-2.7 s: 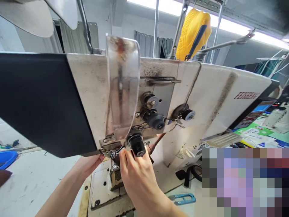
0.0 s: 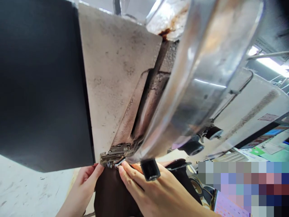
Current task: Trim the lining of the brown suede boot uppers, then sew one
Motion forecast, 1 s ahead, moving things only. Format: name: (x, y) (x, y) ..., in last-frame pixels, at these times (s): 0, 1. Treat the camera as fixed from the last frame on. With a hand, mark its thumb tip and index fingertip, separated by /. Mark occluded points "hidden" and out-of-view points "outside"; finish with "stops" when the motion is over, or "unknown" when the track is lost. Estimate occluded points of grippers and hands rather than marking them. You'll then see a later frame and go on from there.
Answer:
left hand: (106, 163)/(105, 167) (110, 165)/(108, 175)
right hand: (132, 184)/(121, 173) (120, 216)/(122, 176)

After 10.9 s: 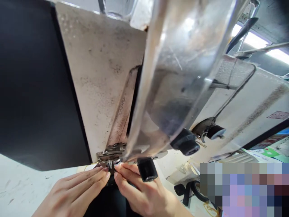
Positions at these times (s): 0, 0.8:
brown suede boot upper: (111, 202) (112, 208)
left hand: (93, 190)/(110, 176) (99, 182)/(107, 174)
right hand: (126, 183)/(117, 180) (120, 178)/(113, 180)

